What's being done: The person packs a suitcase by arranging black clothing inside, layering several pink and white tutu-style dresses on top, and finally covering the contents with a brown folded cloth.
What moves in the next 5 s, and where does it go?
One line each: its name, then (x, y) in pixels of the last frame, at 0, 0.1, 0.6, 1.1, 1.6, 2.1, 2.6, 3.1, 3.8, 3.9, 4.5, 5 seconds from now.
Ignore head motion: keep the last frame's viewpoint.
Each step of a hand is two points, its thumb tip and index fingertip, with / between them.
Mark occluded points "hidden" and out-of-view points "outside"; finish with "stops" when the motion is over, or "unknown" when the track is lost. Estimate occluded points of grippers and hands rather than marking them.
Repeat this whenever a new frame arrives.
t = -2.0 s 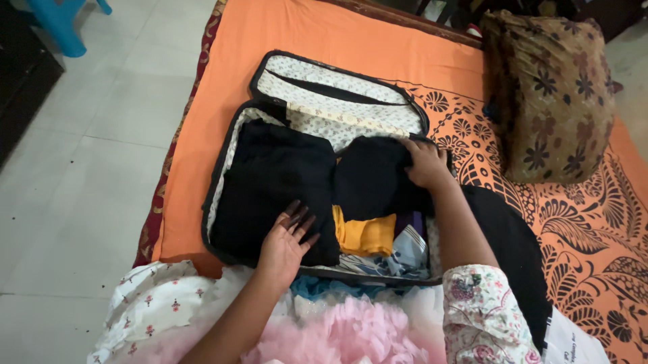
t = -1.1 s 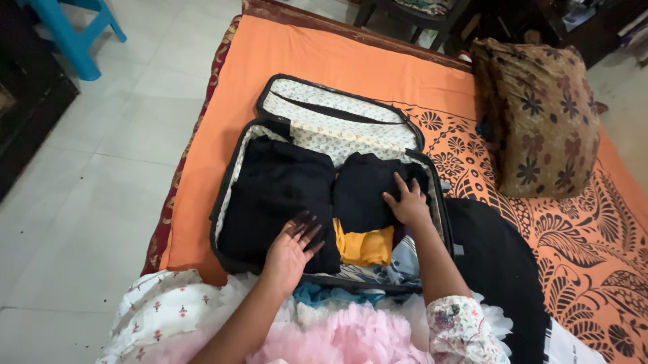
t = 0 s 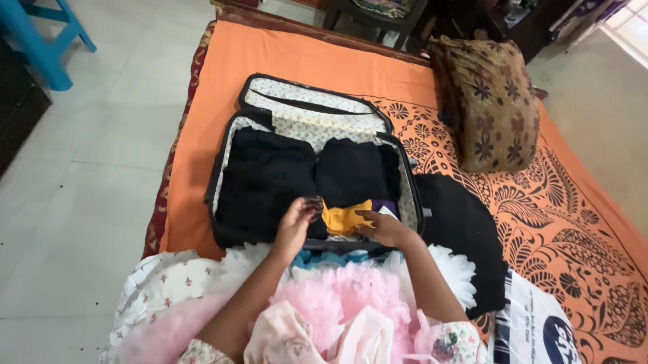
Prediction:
large black garment: (464, 231) (464, 231) (464, 231) (464, 231) (464, 231) (464, 231) (464, 231) (455, 232) (482, 225) (491, 219) (405, 153) (360, 104)
left hand: (312, 207)/(318, 200) (323, 217)/(324, 212) (339, 241)/(328, 245) (339, 242)/(327, 245) (339, 243)/(329, 246) (337, 243)/(326, 246) (334, 245)/(323, 249) (333, 245)/(320, 251) (333, 244)/(320, 251) (334, 243)/(321, 250) (382, 165)/(365, 126) (308, 117)/(281, 87)
right hand: (359, 230)/(360, 213) (355, 228)/(356, 216) (353, 230)/(354, 229) (353, 231)/(354, 230) (353, 231)/(353, 231) (384, 215)/(384, 209) (425, 235)/(441, 221) (420, 239)/(463, 235) (521, 238)/(528, 237) (527, 230)/(539, 227) (442, 151)/(448, 137) (400, 96)/(405, 77)

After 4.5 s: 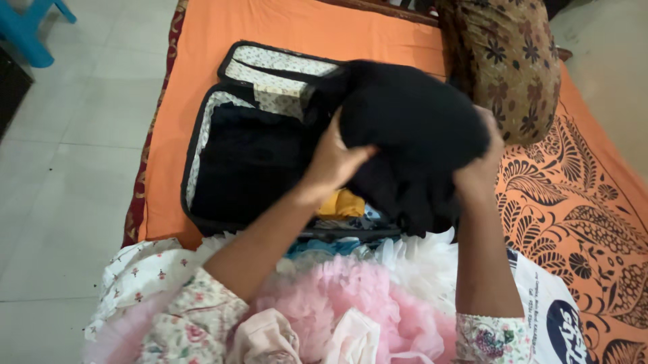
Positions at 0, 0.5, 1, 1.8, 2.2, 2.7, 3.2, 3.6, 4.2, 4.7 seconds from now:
large black garment: (405, 131) (350, 66) (334, 117) (339, 172) (329, 171) (324, 166) (328, 168) (321, 168) (314, 183) (304, 192)
left hand: (380, 143)/(361, 96) (292, 86)/(259, 47) (300, 123)/(297, 92) (276, 211)/(271, 181) (259, 189)/(251, 156) (283, 161)/(252, 145) (290, 151)/(277, 159) (306, 206)/(306, 152) (285, 218)/(283, 174) (292, 215)/(292, 208)
right hand: (453, 126)/(460, 108) (403, 58)/(410, 32) (398, 122)/(395, 91) (420, 214)/(428, 189) (422, 173)/(415, 162) (373, 175)/(405, 167) (377, 174)/(392, 170) (374, 206)/(379, 160) (367, 210)/(380, 176) (342, 210)/(343, 199)

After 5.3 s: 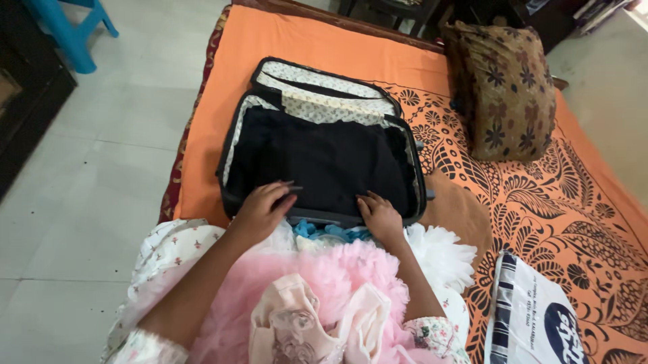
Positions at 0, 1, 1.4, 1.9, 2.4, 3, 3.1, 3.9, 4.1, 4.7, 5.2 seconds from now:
pink tutu dress: (314, 308) (318, 292) (320, 289) (328, 272) (319, 278) (320, 275) (320, 276) (354, 77) (337, 97) (325, 145) (322, 154)
left hand: (293, 200)/(293, 190) (303, 238)/(295, 231) (277, 267)/(277, 235) (279, 298)/(294, 233) (269, 286)/(269, 255) (266, 298)/(291, 235) (262, 298)/(284, 236) (297, 84)/(310, 46) (289, 109)/(303, 93) (307, 143)/(286, 118) (297, 137)/(263, 120)
right hand: (360, 201)/(360, 195) (369, 322)/(389, 257) (389, 282)/(385, 266) (392, 241)/(399, 230) (353, 337)/(364, 268) (377, 317)/(374, 249) (376, 316)/(371, 249) (409, 98)/(421, 82) (388, 125)/(383, 102) (391, 124)/(391, 122) (371, 153)/(387, 153)

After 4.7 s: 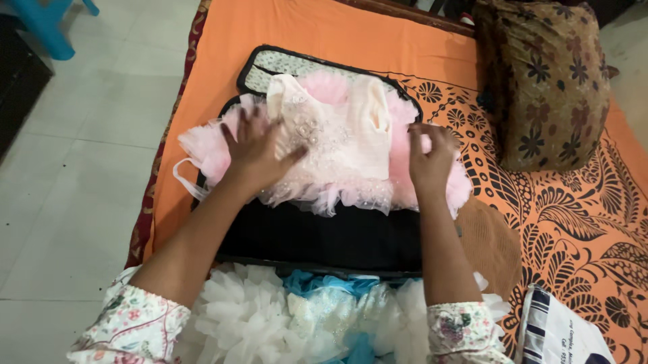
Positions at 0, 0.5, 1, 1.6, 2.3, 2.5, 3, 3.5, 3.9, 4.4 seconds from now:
pink tutu dress: (329, 147) (328, 151) (328, 150) (324, 147) (326, 149) (322, 153) (322, 153) (326, 160) (326, 167) (326, 153)
left hand: (303, 157)/(277, 122) (293, 144)/(251, 121) (288, 141)/(274, 149) (196, 197)/(183, 198) (258, 167)/(241, 170) (249, 183)/(237, 194) (354, 152)/(357, 110) (334, 168)/(323, 143) (322, 157)/(307, 142) (296, 155)/(279, 127)
right hand: (414, 132)/(413, 128) (385, 157)/(404, 154) (386, 159)/(377, 165) (388, 156)/(376, 163) (391, 160)/(380, 165) (389, 159)/(378, 170) (387, 158)/(380, 168) (349, 152)/(365, 135) (350, 151)/(369, 146) (382, 182)/(388, 161)

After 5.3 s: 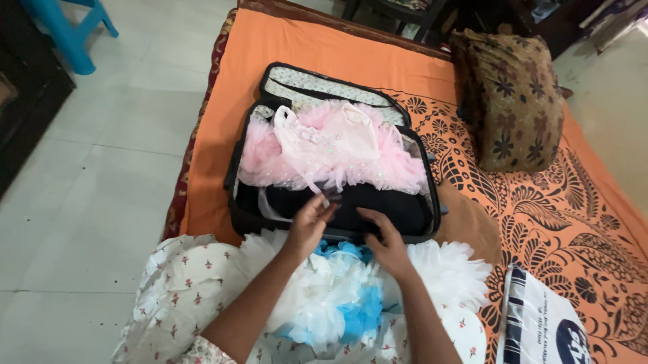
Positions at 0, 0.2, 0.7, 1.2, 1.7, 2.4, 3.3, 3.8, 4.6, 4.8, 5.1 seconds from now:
blue and white tutu dress: (339, 288) (339, 288) (339, 288) (339, 288) (339, 288) (347, 283) (342, 275) (343, 267) (341, 270) (343, 271) (341, 242)
left hand: (332, 207)/(335, 195) (342, 222)/(344, 207) (287, 190)/(277, 195) (281, 201)/(276, 195) (322, 245)/(319, 235) (326, 299)/(311, 296) (312, 294)/(295, 241) (302, 326)/(324, 284) (284, 310)/(313, 277) (287, 302)/(313, 262) (295, 256)/(314, 214)
right hand: (366, 236)/(363, 210) (341, 219)/(341, 202) (370, 215)/(362, 201) (392, 216)/(387, 194) (405, 251)/(393, 246) (376, 272)/(393, 265) (396, 269)/(399, 246) (380, 316)/(376, 255) (379, 303)/(382, 257) (384, 297)/(379, 260) (405, 255)/(391, 215)

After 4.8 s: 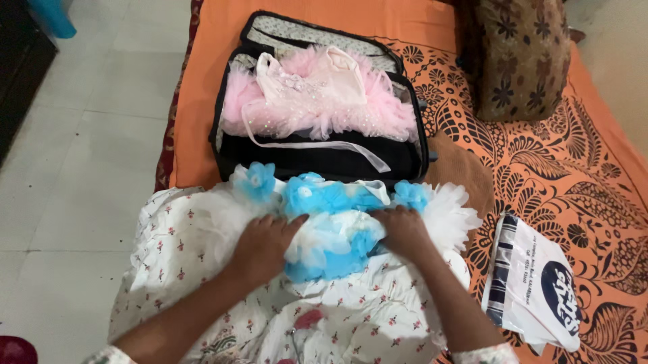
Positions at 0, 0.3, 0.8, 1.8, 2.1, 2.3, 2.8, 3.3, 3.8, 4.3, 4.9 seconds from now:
blue and white tutu dress: (336, 224) (333, 195) (334, 152) (327, 133) (324, 124) (324, 124) (324, 124) (324, 124) (326, 124) (324, 115) (329, 108)
left hand: (279, 251)/(303, 213) (283, 204)/(302, 163) (297, 95)/(293, 80) (284, 50)/(278, 15) (311, 225)/(313, 218) (306, 257)/(325, 234) (342, 271)/(329, 270) (285, 160)/(285, 149) (286, 164)/(259, 130) (265, 123)/(259, 104) (232, 137)/(216, 100)
right hand: (375, 247)/(370, 213) (395, 206)/(383, 167) (383, 115)/(383, 95) (389, 76)/(401, 57) (384, 175)/(377, 176) (350, 237)/(348, 217) (339, 263)/(339, 253) (397, 170)/(393, 161) (369, 173)/(393, 155) (359, 169)/(360, 160) (420, 166)/(415, 154)

